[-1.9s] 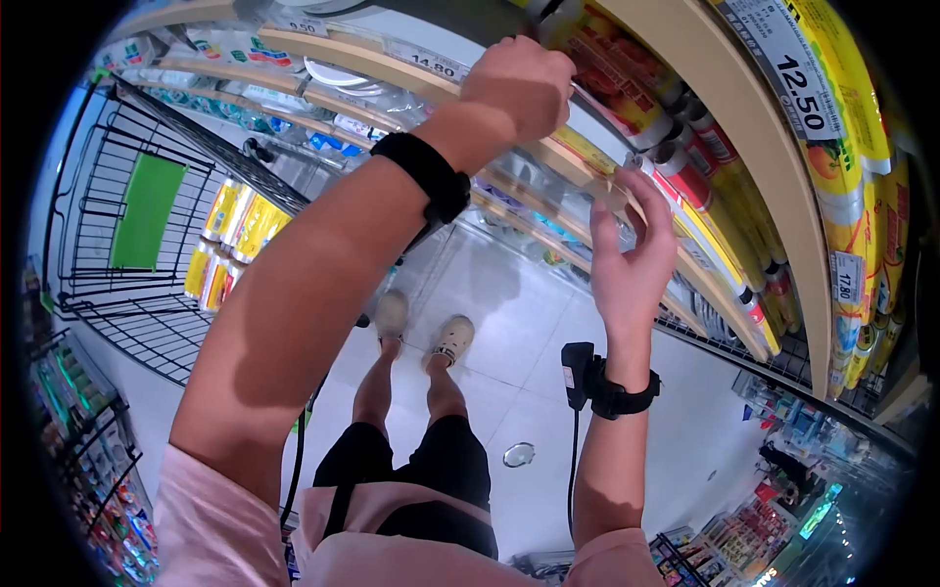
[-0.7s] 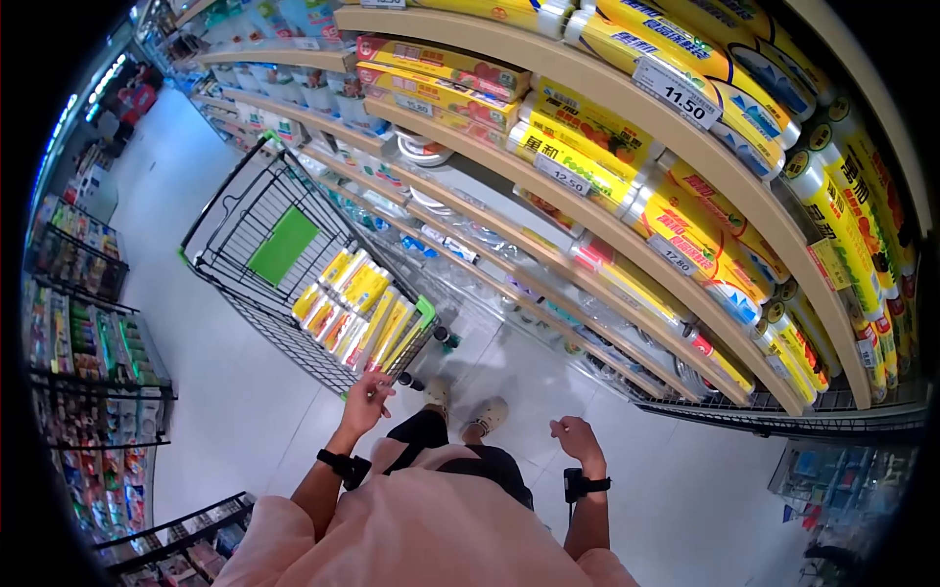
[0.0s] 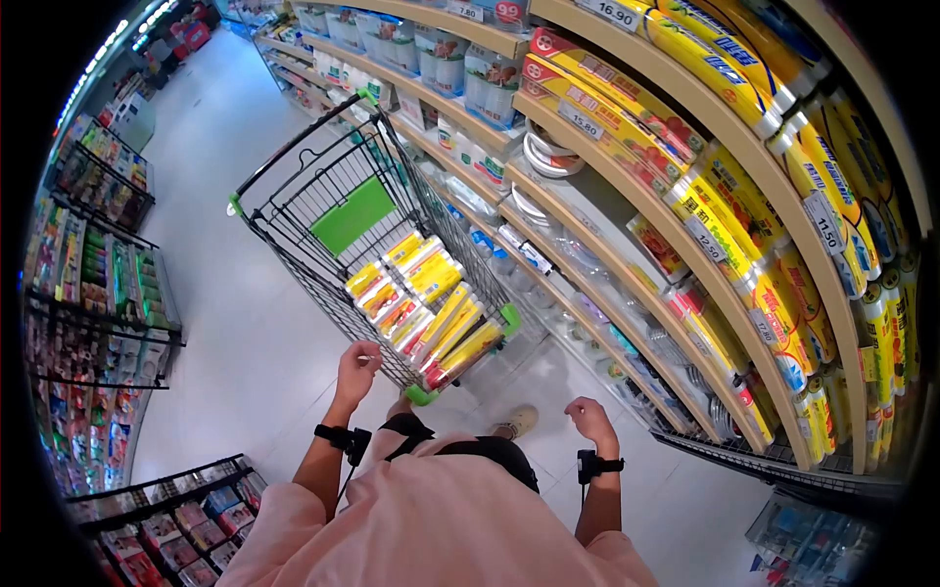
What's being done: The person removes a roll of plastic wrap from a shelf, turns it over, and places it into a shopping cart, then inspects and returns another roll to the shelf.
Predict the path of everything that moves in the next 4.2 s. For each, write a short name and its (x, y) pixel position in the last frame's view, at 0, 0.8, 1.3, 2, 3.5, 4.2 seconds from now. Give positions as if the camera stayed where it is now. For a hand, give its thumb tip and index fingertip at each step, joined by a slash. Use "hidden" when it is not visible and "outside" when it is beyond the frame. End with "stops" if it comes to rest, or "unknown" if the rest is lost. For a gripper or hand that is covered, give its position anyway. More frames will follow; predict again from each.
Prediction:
long yellow plastic wrap roll with red end: (439, 323) (439, 323) (439, 323) (443, 316) (371, 233) (405, 304)
left hand: (380, 358)/(378, 348) (380, 293)/(381, 286) (401, 311)/(402, 313) (435, 334)/(432, 332) (326, 191)/(345, 190) (345, 232)/(372, 231)
right hand: (570, 405)/(569, 410) (469, 409)/(473, 411) (462, 402)/(465, 403) (454, 409)/(458, 409) (413, 308)/(431, 291) (493, 386)/(519, 365)

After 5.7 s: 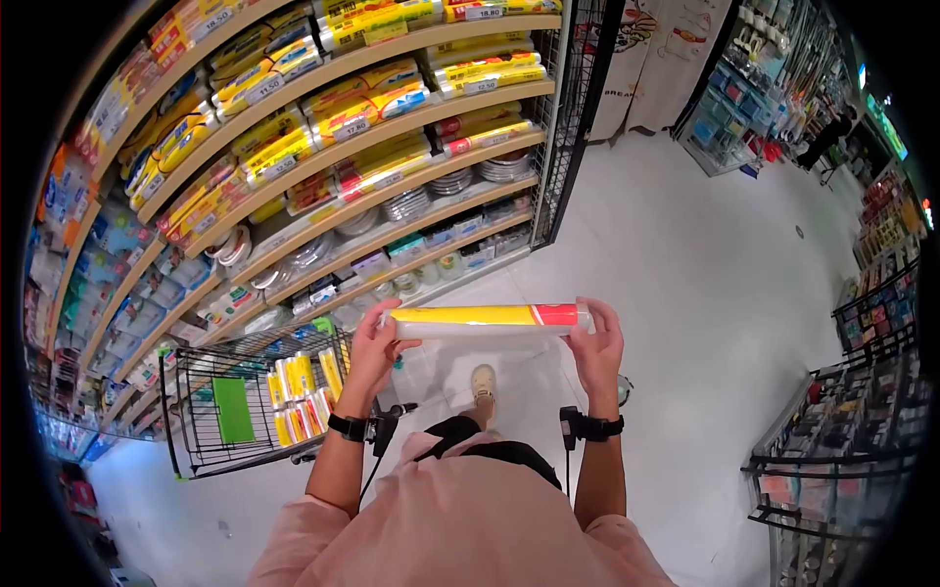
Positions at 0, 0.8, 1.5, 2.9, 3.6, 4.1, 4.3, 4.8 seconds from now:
long yellow plastic wrap roll with red end: (488, 318) (548, 189) (543, 163) (490, 128) (483, 125) stops
left hand: (392, 317)/(397, 301) (480, 186)/(478, 175) (493, 172)/(483, 172) (455, 137)/(446, 140) (502, 234)/(489, 224) (503, 228)/(490, 222) (490, 250)/(483, 247) (415, 398)/(400, 394)
right hand: (577, 325)/(586, 301) (610, 202)/(618, 186) (584, 159)/(581, 154) (531, 120)/(530, 116) (577, 195)/(574, 194) (598, 223)/(601, 230) (589, 216)/(592, 221) (535, 266)/(527, 262)

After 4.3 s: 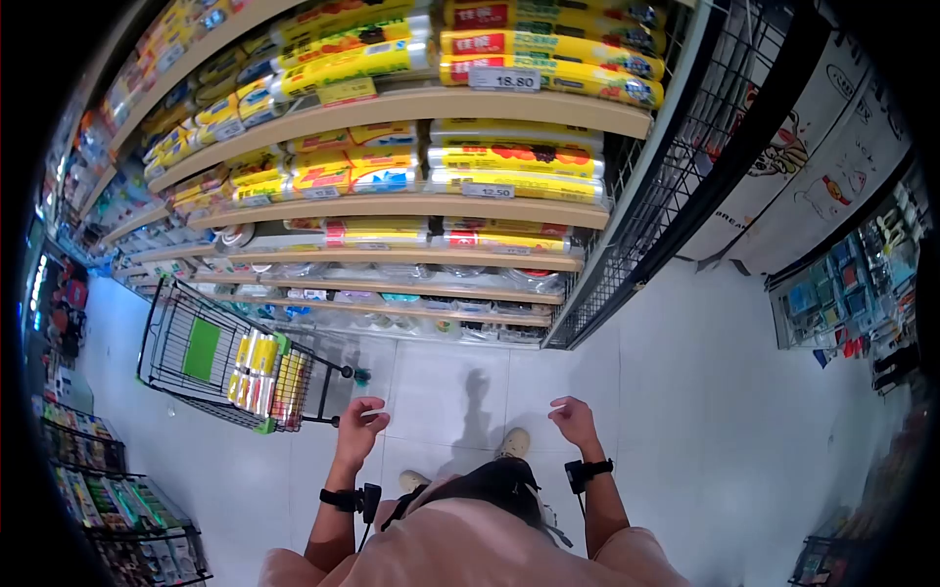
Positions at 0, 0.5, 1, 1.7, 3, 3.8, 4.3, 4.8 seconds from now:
long yellow plastic wrap roll with red end: (288, 386) (288, 386) (288, 386) (288, 386) (288, 386) (293, 376) (249, 368) (180, 333)
left hand: (384, 412)/(379, 405) (274, 478)/(268, 466) (239, 514)/(245, 515) (197, 474)/(193, 470) (198, 396)/(198, 391) (185, 386)/(186, 383) (177, 370)/(179, 368) (174, 355)/(183, 352)
right hand: (553, 407)/(554, 413) (446, 435)/(440, 426) (331, 420)/(333, 417) (269, 381)/(270, 381) (255, 402)/(259, 399) (294, 390)/(300, 393) (247, 373)/(257, 381) (182, 345)/(190, 338)

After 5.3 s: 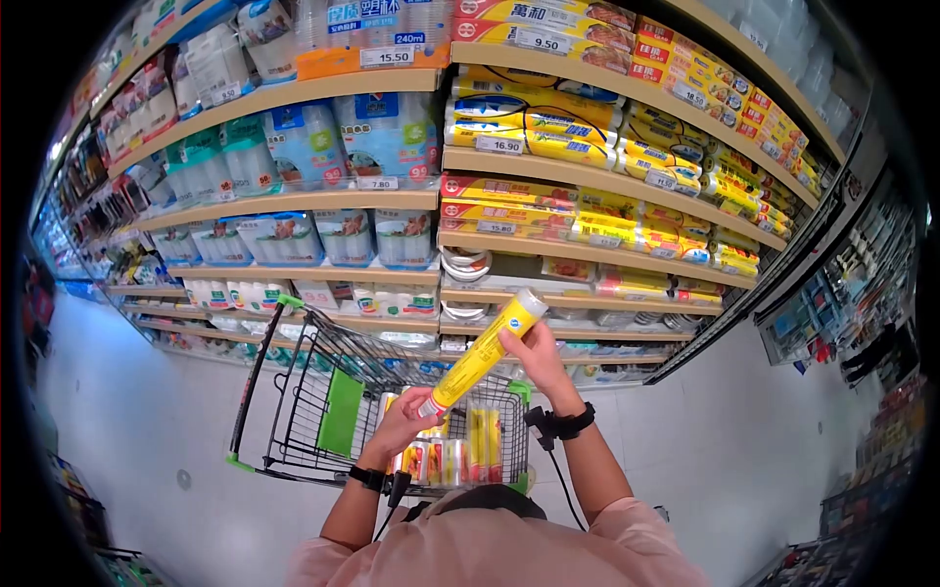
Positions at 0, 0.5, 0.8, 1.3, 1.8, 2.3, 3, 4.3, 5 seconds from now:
long yellow plastic wrap roll with red end: (479, 357) (435, 374) (422, 368) (408, 369) (388, 389) (380, 394) (412, 400) (640, 455) (694, 461)
left hand: (434, 415)/(434, 391) (376, 387)/(397, 385) (347, 384)/(348, 364) (347, 402)/(339, 373) (317, 395)/(335, 407) (319, 401)/(335, 415) (357, 423)/(353, 396) (564, 446)/(566, 449) (646, 453)/(640, 432)
right hand: (501, 331)/(499, 318) (445, 381)/(454, 346) (515, 353)/(497, 353) (506, 342)/(494, 349) (459, 357)/(459, 361) (454, 370)/(451, 351) (502, 383)/(495, 379) (681, 449)/(678, 433) (724, 472)/(723, 457)

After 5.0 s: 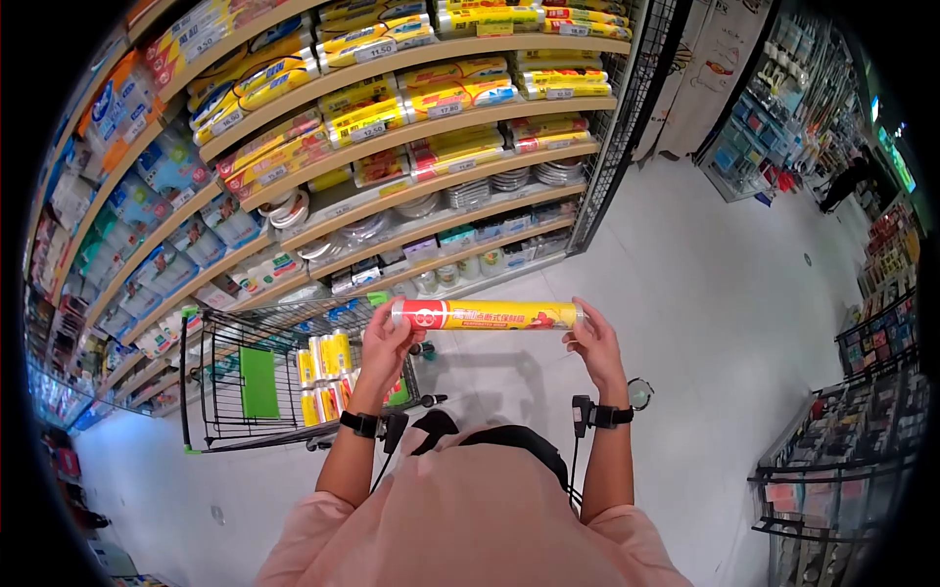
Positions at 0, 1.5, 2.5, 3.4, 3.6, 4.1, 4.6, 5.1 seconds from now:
long yellow plastic wrap roll with red end: (488, 316) (610, 216) (617, 201) (582, 194) (574, 154) (555, 123) (568, 118) hidden
left hand: (407, 321)/(405, 299) (554, 210)/(552, 197) (584, 212)/(576, 212) (548, 206)/(538, 203) (539, 163)/(530, 161) (520, 132)/(510, 131) (544, 165)/(537, 162) (601, 244)/(599, 240)
right hand: (574, 323)/(573, 302) (671, 237)/(662, 241) (643, 199)/(639, 208) (616, 192)/(612, 192) (608, 154)/(604, 153) (583, 116)/(580, 112) (604, 183)/(602, 178) (632, 232)/(628, 237)

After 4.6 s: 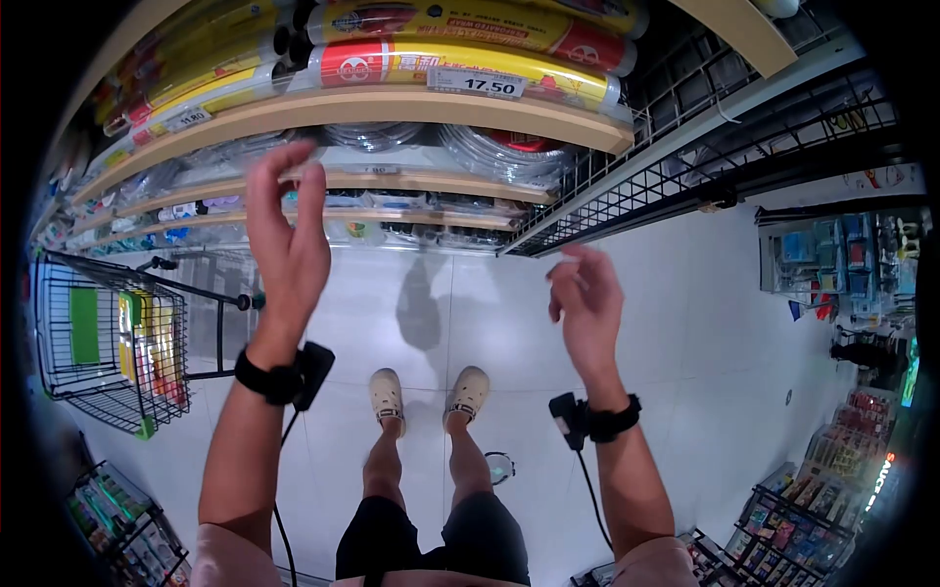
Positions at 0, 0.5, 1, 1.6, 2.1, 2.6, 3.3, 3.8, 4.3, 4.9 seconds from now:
left hand: (317, 167)/(309, 148) (420, 443)/(416, 436) (381, 516)/(364, 511) (166, 563)/(158, 554) (170, 584)/(164, 576) (140, 568)/(138, 563) (70, 462)/(70, 459) (58, 395)/(57, 392) (69, 402)/(68, 399) (74, 410)/(74, 408)
right hand: (560, 272)/(565, 251) (543, 419)/(529, 419) (619, 460)/(625, 439) (444, 547)/(434, 525) (221, 545)/(239, 549) (130, 467)/(135, 462) (115, 412)/(119, 405) (106, 428)/(111, 424) (129, 381)/(138, 380) (169, 366)/(180, 363)

